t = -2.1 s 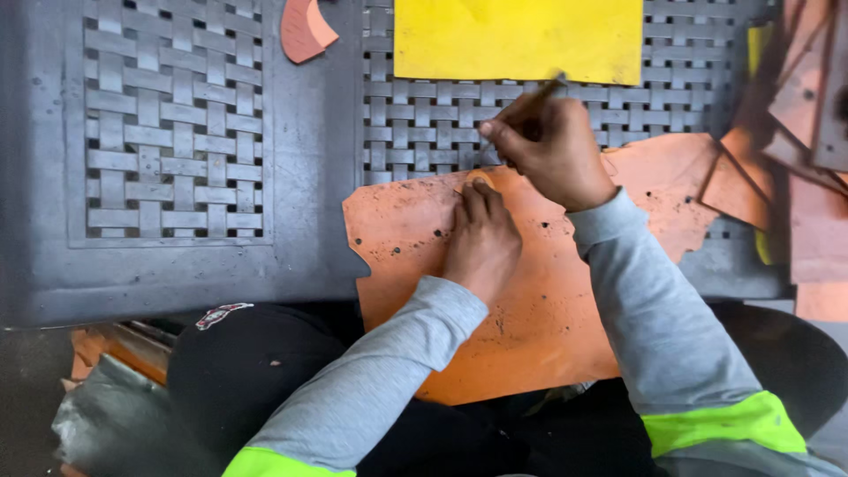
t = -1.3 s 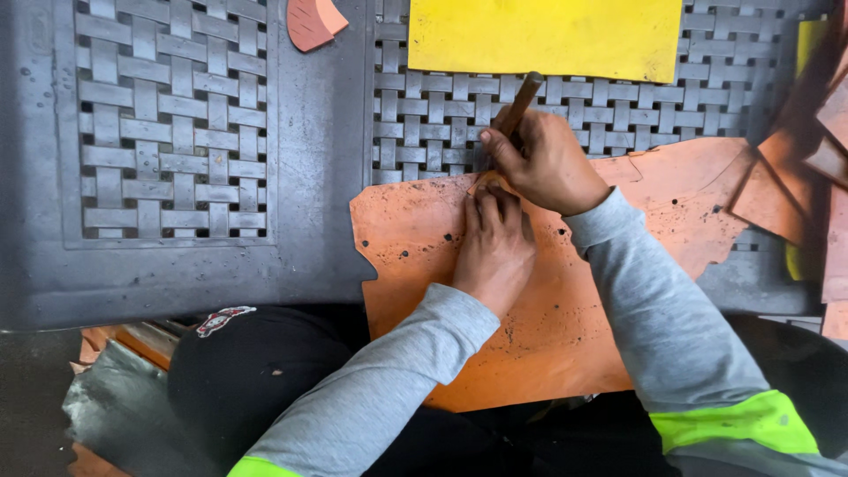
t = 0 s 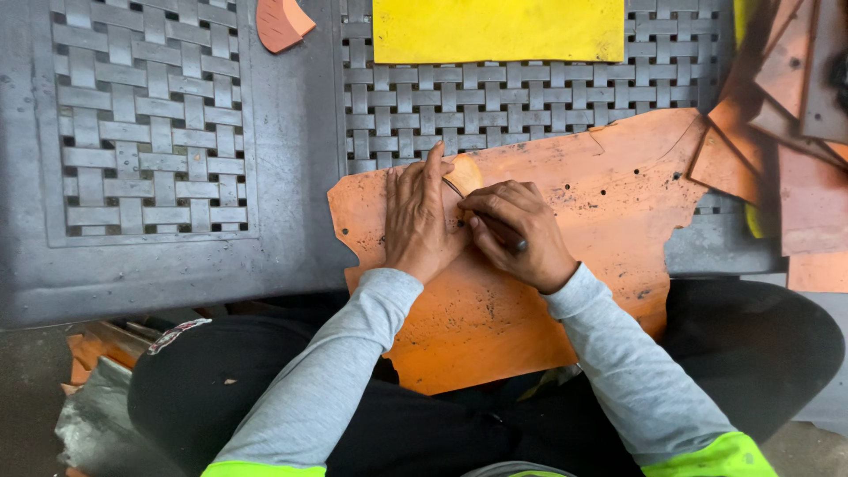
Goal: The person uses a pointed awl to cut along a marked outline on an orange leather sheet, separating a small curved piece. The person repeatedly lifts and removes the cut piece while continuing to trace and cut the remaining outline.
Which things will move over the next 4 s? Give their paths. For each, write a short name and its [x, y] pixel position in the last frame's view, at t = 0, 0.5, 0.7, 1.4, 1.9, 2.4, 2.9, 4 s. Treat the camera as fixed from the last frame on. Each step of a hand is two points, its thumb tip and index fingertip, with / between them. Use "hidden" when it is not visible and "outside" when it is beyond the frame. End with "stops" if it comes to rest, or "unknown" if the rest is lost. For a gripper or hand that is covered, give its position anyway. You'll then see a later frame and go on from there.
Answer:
pointed awl with brown wooden handle: [485, 217] [475, 213] [468, 205] [514, 161] [491, 159] [459, 167] [615, 203] [616, 188]
small curved light-orange leather piece: [466, 176] [464, 168] [464, 163] [471, 178] [467, 175] [457, 192] [465, 181] [397, 188]
left hand: [472, 221]/[437, 143] [461, 212]/[444, 150] [462, 214]/[444, 149] [478, 218]/[450, 153] [477, 217]/[449, 151] [479, 217]/[444, 158] [475, 218]/[457, 163] [397, 209]/[387, 177]
right hand: [474, 221]/[467, 204] [463, 214]/[463, 198] [457, 206]/[462, 197] [489, 155]/[506, 170] [469, 161]/[481, 174] [442, 165]/[450, 159] [600, 195]/[595, 185] [603, 177]/[600, 166]

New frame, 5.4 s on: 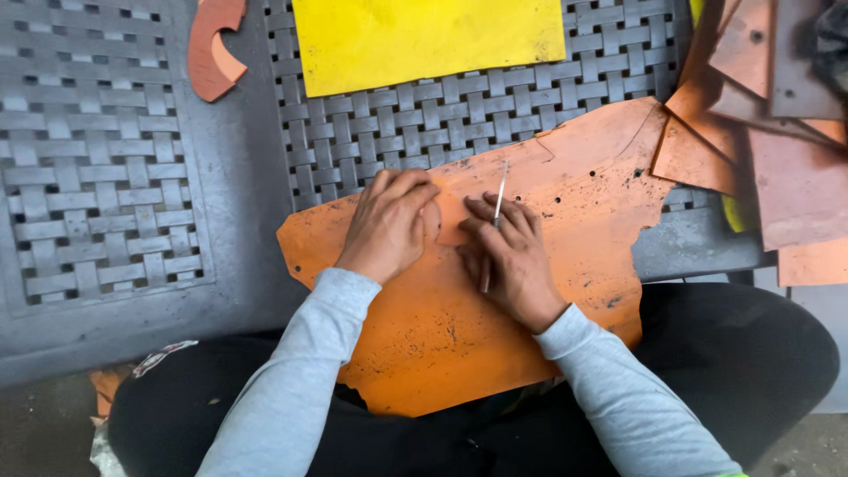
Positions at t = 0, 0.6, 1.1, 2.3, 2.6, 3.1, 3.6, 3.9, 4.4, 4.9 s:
pointed awl with brown wooden handle: [494, 228] [503, 230] [502, 231] [502, 230] [502, 230] [513, 225] [506, 227] stops
left hand: [414, 215]/[433, 190] [405, 212]/[428, 179] stops
right hand: [464, 251]/[465, 222] [476, 247]/[472, 225] [472, 246]/[472, 226] [471, 245]/[471, 229] [473, 244]/[471, 228] [490, 244]/[481, 220] [474, 246]/[474, 229] stops

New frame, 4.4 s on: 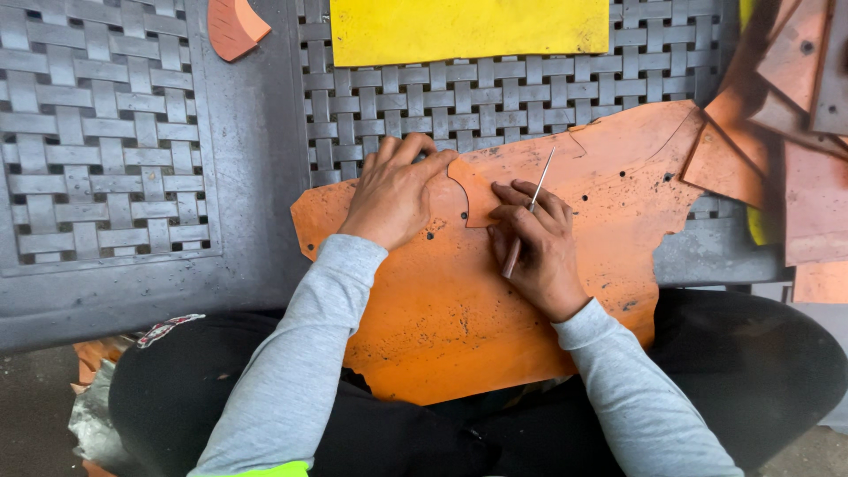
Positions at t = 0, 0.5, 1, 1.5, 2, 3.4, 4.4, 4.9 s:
pointed awl with brown wooden handle: [529, 213] [527, 213] [527, 214] [529, 212] [544, 156] [548, 212] [530, 261] [528, 258]
left hand: [419, 187]/[449, 160] [420, 187]/[450, 159] [420, 191]/[452, 154] [473, 228]/[471, 183] [473, 222]/[471, 186] [477, 222]/[474, 189] [472, 211]/[477, 191] [473, 210]/[478, 187]
right hand: [495, 230]/[496, 216] [494, 229]/[495, 215] [495, 228]/[496, 214] [495, 225]/[498, 203] [525, 141]/[519, 150] [528, 202]/[530, 215] [511, 253]/[512, 254] [512, 254]/[511, 251]

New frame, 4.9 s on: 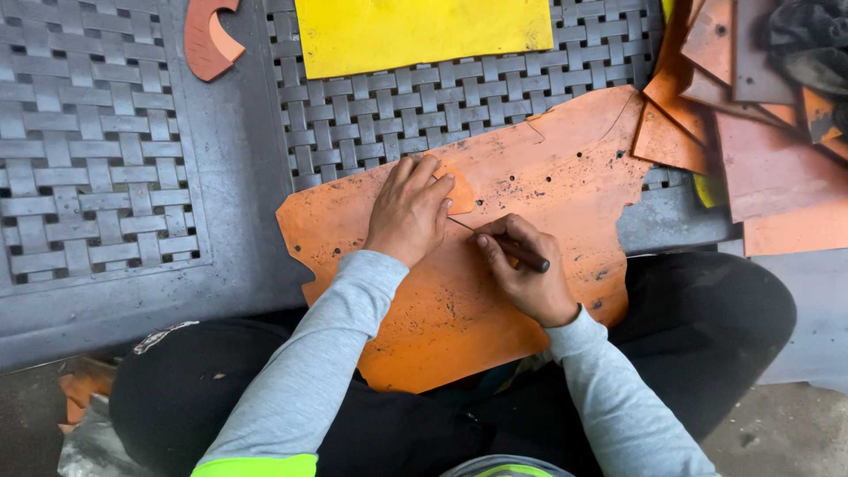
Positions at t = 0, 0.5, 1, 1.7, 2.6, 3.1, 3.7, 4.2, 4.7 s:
pointed awl with brown wooden handle: [501, 244] [557, 202] [427, 94] [400, 97] [526, 114] [471, 183] [469, 188] [470, 192] [465, 197]
small curved light-orange leather piece: [458, 191] [456, 188] [432, 158] [428, 159] [437, 180] [446, 186] [443, 184] stops
left hand: [446, 203]/[449, 181] [446, 201]/[444, 186] [462, 202]/[448, 181] [462, 203]/[446, 177] [453, 203]/[431, 151] [461, 205]/[405, 134] [460, 208]/[409, 137] stops
right hand: [485, 241]/[484, 239] [535, 186]/[548, 191] [410, 110]/[426, 107] [384, 113]/[402, 112] [499, 111]/[500, 112] [461, 188]/[455, 175] [456, 194]/[450, 181] [460, 201]/[449, 189] [452, 201]/[444, 186]

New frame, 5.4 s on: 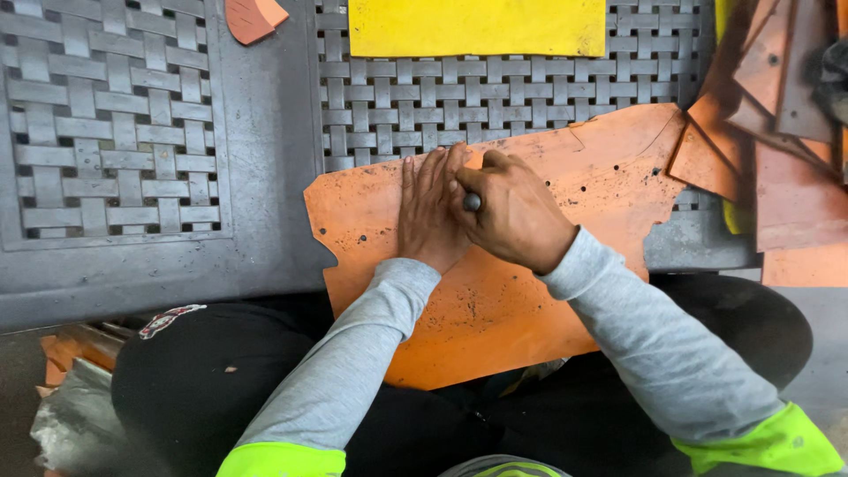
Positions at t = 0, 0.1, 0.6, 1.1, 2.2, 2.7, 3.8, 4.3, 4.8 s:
pointed awl with brown wooden handle: [468, 195] [489, 174] [502, 166] [494, 157] [564, 225] [544, 228] [608, 177] [575, 188] [584, 182]
small curved light-orange leather piece: [480, 177] [479, 177] [477, 174] [478, 189] [490, 181] [492, 183] [431, 173] [355, 190] [415, 207]
left hand: [478, 193]/[465, 148] [487, 207]/[461, 151] [485, 211]/[456, 142] [489, 210]/[459, 143] [491, 201]/[482, 160] [487, 203]/[488, 158] [435, 174]/[419, 120] [363, 215]/[345, 179] [399, 208]/[419, 192]
right hand: [456, 194]/[476, 202] [470, 172]/[481, 192] [480, 175]/[493, 183] [471, 168]/[487, 177] [556, 232]/[542, 225] [528, 227]/[517, 220] [598, 168]/[598, 152] [564, 182]/[566, 167] [571, 174]/[570, 163]

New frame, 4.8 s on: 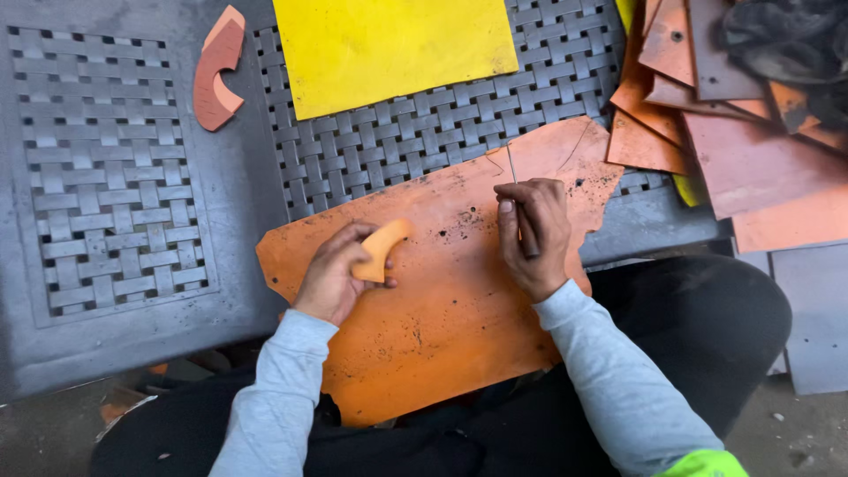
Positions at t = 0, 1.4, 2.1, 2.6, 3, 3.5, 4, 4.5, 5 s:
pointed awl with brown wooden handle: [519, 205] [479, 214] [478, 213] [478, 214] [477, 214] [478, 213] [507, 191] [501, 152] [492, 154]
small curved light-orange leather piece: [379, 248] [444, 193] [442, 195] [441, 196] [442, 195] [445, 193] stops
left hand: [364, 252]/[382, 234] [416, 180]/[432, 166] [417, 184]/[430, 169] [416, 188]/[428, 170] [415, 188]/[428, 172] [403, 190]/[422, 164] [454, 226]/[436, 190] [459, 233]/[439, 198] [457, 234]/[437, 197]
right hand: [508, 200]/[502, 191] [465, 238]/[456, 215] [467, 238]/[457, 216] [467, 238]/[457, 218] [466, 237]/[459, 227] [469, 235]/[462, 223] [493, 192]/[487, 172] [486, 143]/[486, 153] [476, 145]/[476, 154]

